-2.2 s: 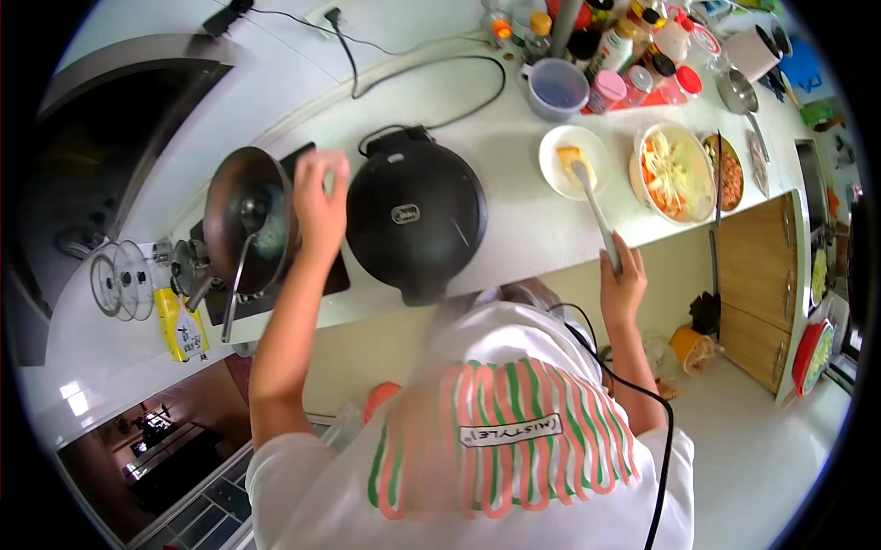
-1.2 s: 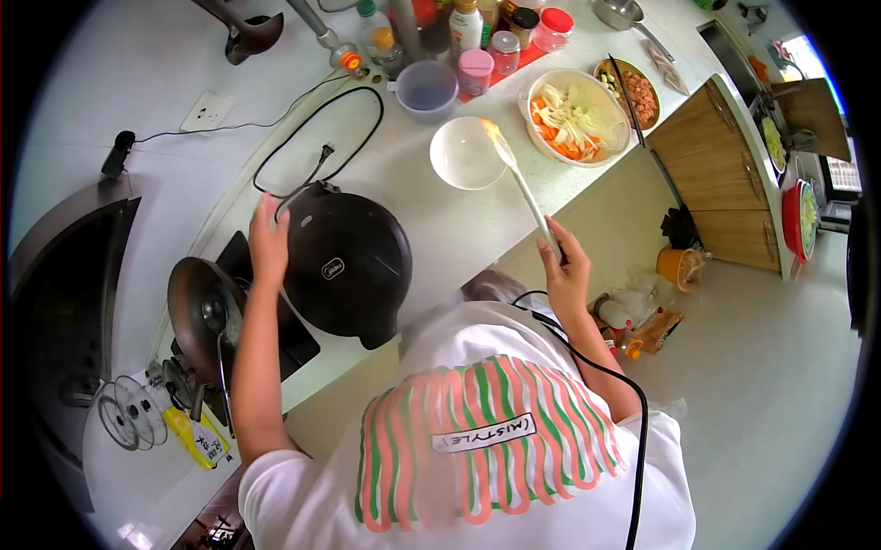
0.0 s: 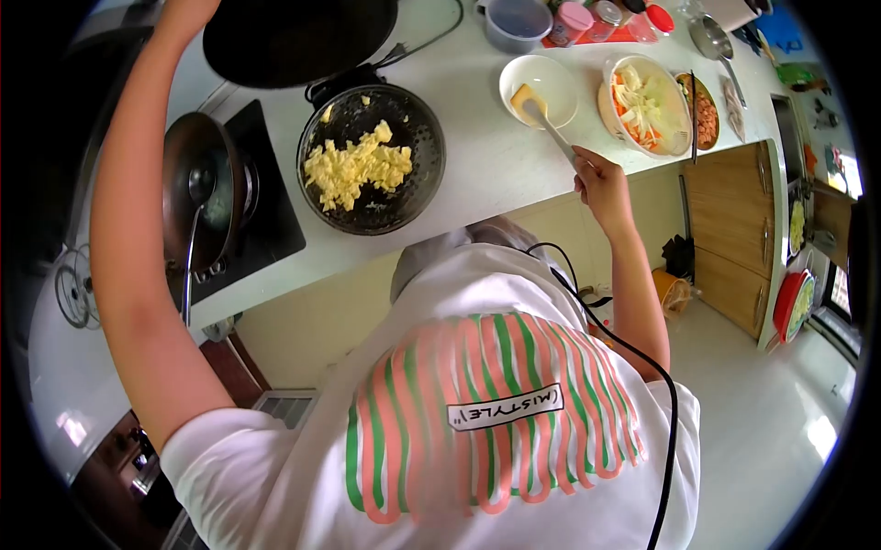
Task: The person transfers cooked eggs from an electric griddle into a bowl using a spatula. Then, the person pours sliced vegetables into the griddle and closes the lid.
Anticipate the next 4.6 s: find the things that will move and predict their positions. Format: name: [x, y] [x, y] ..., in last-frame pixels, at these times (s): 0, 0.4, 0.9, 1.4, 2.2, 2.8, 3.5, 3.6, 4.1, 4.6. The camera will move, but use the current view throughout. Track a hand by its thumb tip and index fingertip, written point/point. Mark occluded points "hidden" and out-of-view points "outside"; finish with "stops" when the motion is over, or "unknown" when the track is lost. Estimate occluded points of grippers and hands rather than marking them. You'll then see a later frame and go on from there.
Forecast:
yellow-tipped white spatula: [549, 126] [515, 140] [467, 162] [396, 169] [442, 157] [358, 177] [315, 232] [312, 236] [401, 191] [359, 204]
small white bowl: [538, 91] [538, 91] [538, 91] [505, 111] [484, 212] [346, 191] [330, 191] [324, 190] [287, 239] [280, 243]
round black griddle lid: [299, 30] hidden hidden hidden [357, 47] [357, 47] [357, 47] hidden hidden hidden
yellow scrambled eggs: [355, 168] [355, 168] [355, 168] [344, 173] [351, 148] [348, 207] [319, 203] [315, 198] [308, 242] [302, 248]

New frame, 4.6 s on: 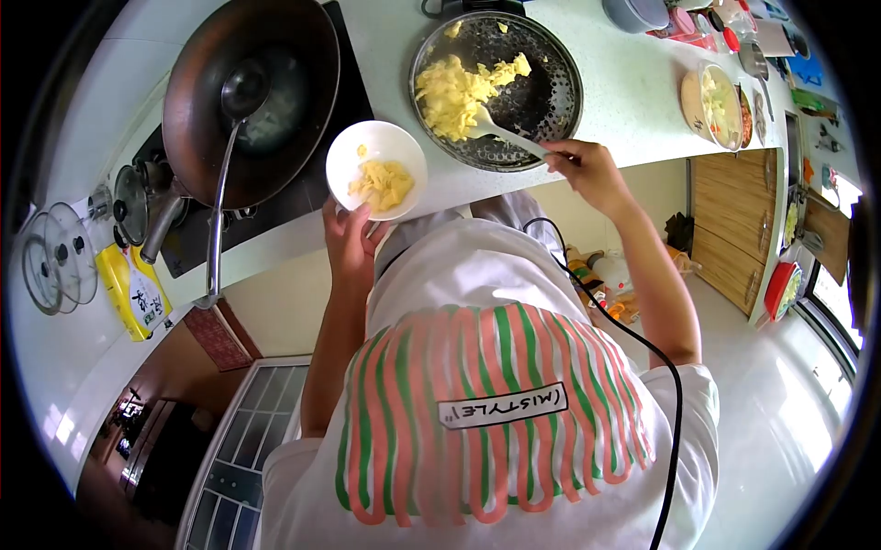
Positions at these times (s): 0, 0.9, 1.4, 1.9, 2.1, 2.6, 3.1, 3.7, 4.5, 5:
yellow-tipped white spatula: [504, 133] [462, 155] [566, 105] [491, 135] [500, 133] [495, 146] [444, 184] [460, 191] [502, 173] [518, 163]
small white bowl: [376, 170] [383, 155] [375, 146] [378, 143] [379, 143] [378, 157] [394, 170] [413, 163] [437, 162] [451, 162]
yellow scrambled eggs: [381, 183] [396, 153] [379, 150] [381, 148] [381, 147] [382, 161] [392, 172] [412, 168] [431, 177] [441, 177]
left hand: [363, 205]/[348, 188] [373, 188]/[354, 174] [376, 179]/[349, 164] [382, 173]/[352, 159] [380, 174]/[351, 160] [369, 190]/[356, 175] [382, 212]/[364, 179] [396, 212]/[371, 162] [403, 207]/[395, 154] [415, 203]/[406, 149]
right hand: [551, 162]/[545, 149] [525, 197]/[517, 175] [590, 151]/[591, 135] [521, 171]/[519, 156] [531, 174]/[528, 159] [532, 196]/[531, 171] [545, 221]/[514, 200] [572, 233]/[548, 213] [606, 227]/[584, 199] [620, 231]/[600, 202]

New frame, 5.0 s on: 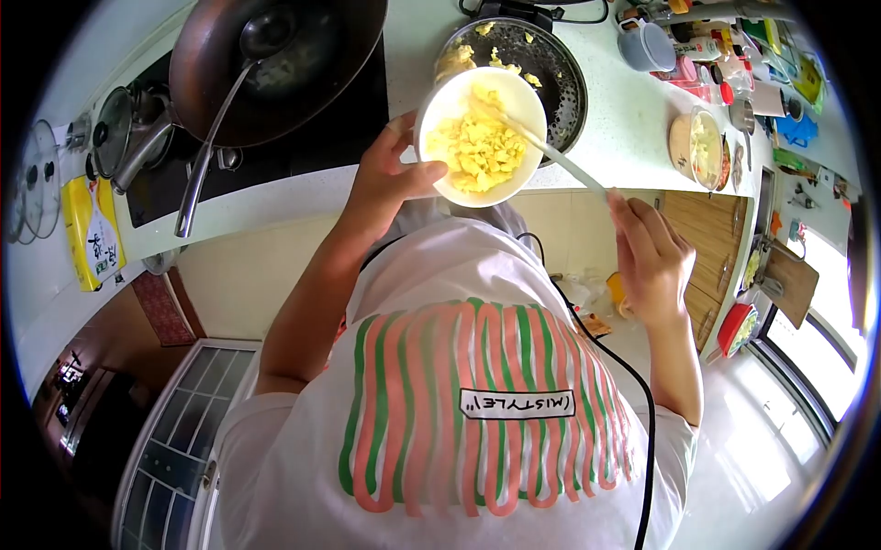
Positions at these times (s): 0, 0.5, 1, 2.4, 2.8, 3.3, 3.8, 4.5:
yellow-tipped white spatula: [545, 148] [590, 121] [530, 43] [492, 21] [463, 13] [452, 34] [519, 24] outside
small white bowl: [480, 136] [429, 137] [384, 151] [372, 159] [370, 159] [369, 159] [368, 161] [378, 157]
yellow scrambled eggs: [478, 143] [432, 145] [391, 158] [376, 163] [373, 163] [372, 163] [371, 167] [381, 162]
left hand: [441, 166]/[433, 118] [396, 167]/[389, 140] [359, 182]/[354, 164] [360, 191]/[341, 175] [355, 192]/[340, 177] [356, 191]/[340, 178] [357, 194]/[337, 180] [368, 188]/[347, 171]
right hand: [626, 226]/[618, 193] [633, 177]/[631, 158] [587, 76]/[573, 59] [537, 0]/outside outside outside [578, 2]/[567, 1] outside

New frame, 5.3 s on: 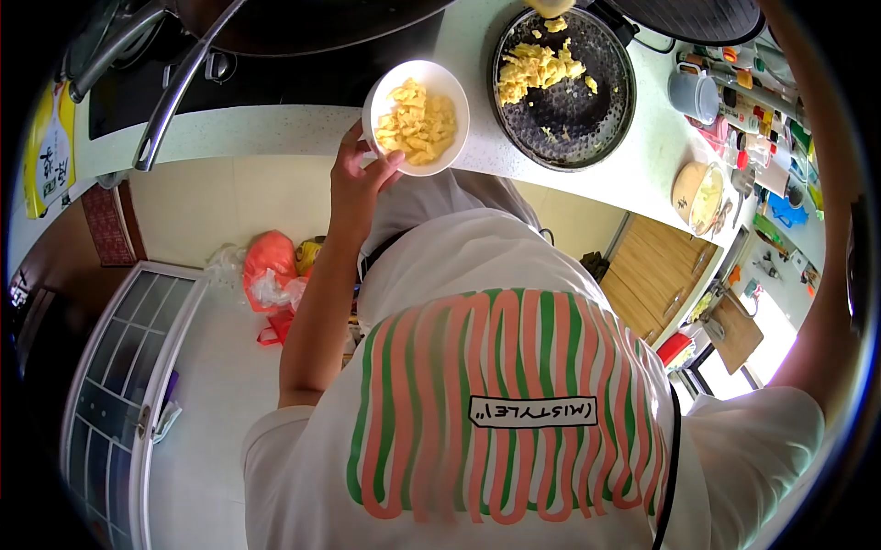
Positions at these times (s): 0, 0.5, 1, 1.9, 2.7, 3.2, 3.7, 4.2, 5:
yellow-tipped white spatula: [629, 6] [636, 9] [575, 65] [598, 77] [613, 101] [620, 105] [581, 114] [589, 143] [544, 141]
small white bowl: [414, 115] [416, 117] [418, 116] [421, 116] [431, 115] [439, 115] [450, 105] stops
yellow scrambled eggs: [416, 121] [417, 123] [420, 122] [424, 122] [433, 123] [443, 122] [455, 113] stops

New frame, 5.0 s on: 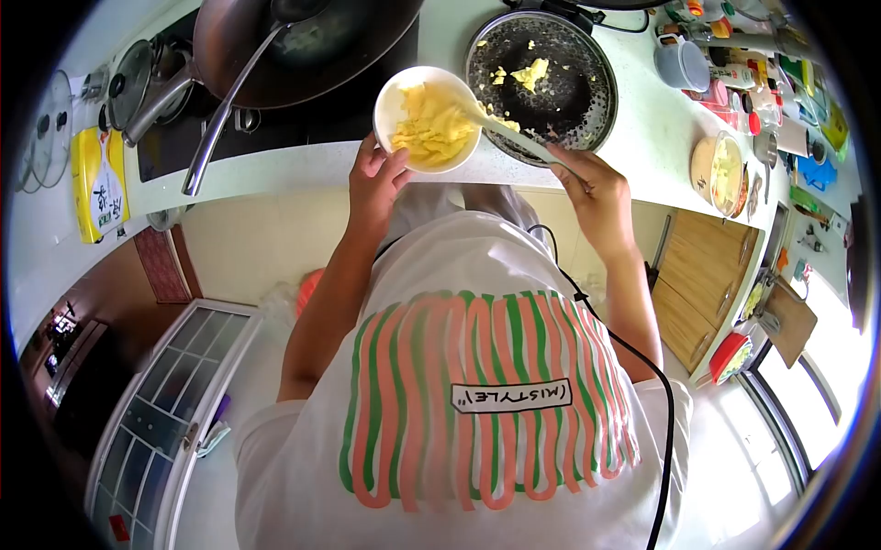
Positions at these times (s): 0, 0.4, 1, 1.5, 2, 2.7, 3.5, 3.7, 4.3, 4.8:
yellow-tipped white spatula: [507, 133] [485, 145] [426, 166] [492, 157] [586, 151] [612, 98] [508, 175] [511, 173] [491, 170] [472, 124]
small white bowl: [428, 120] [421, 126] [398, 147] [356, 133] [367, 127] [369, 122] [368, 110] stops
yellow scrambled eggs: [432, 124] [423, 128] [399, 151] [359, 135] [370, 130] [373, 126] [376, 109] stops
left hand: [402, 152]/[388, 131] [394, 162]/[388, 131] [367, 180]/[370, 156] [333, 165]/[334, 149] [338, 157]/[342, 142] [340, 154]/[337, 141] [356, 171]/[366, 173] [449, 150]/[455, 127] [458, 159]/[474, 130] [346, 146]/[322, 136]
right hand: [561, 168]/[557, 149] [569, 182]/[558, 162] [525, 188]/[500, 164] [522, 208]/[515, 208] [586, 195]/[569, 201] [614, 125]/[606, 138] [536, 219]/[537, 215] [538, 212]/[538, 208] [521, 213]/[521, 201] [514, 179]/[518, 151]

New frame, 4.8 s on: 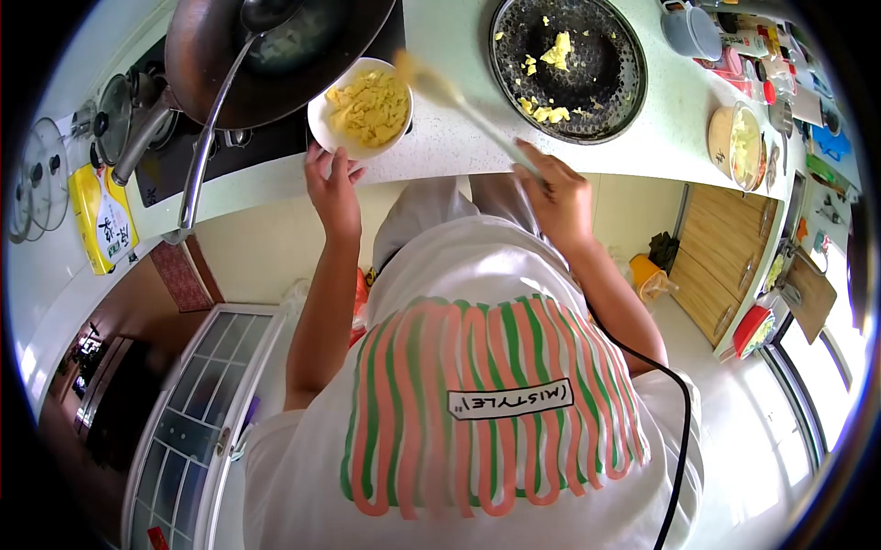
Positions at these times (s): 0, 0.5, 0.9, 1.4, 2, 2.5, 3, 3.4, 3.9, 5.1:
yellow-tipped white spatula: [471, 115] [644, 77] [605, 98] [623, 87] [592, 38] [572, 27] [579, 32] [588, 90] [586, 73] [607, 72]
small white bowl: [359, 109] [419, 114] [443, 124] [447, 117] stops
yellow scrambled eggs: [369, 107] [423, 116] [445, 126] [451, 119] stops
left hand: [340, 151]/[315, 142] [384, 145]/[365, 124] [406, 147]/[390, 122] [414, 141]/[400, 120] [309, 176]/[292, 192] stops
right hand: [523, 171]/[524, 141] [654, 117]/[656, 120] [636, 146]/[641, 147] [640, 140]/[646, 147] [630, 81]/[640, 85] [621, 60]/[633, 61] [631, 58]/[640, 54] [637, 89]/[644, 83] [635, 86]/[643, 82] [654, 90]/[664, 90]

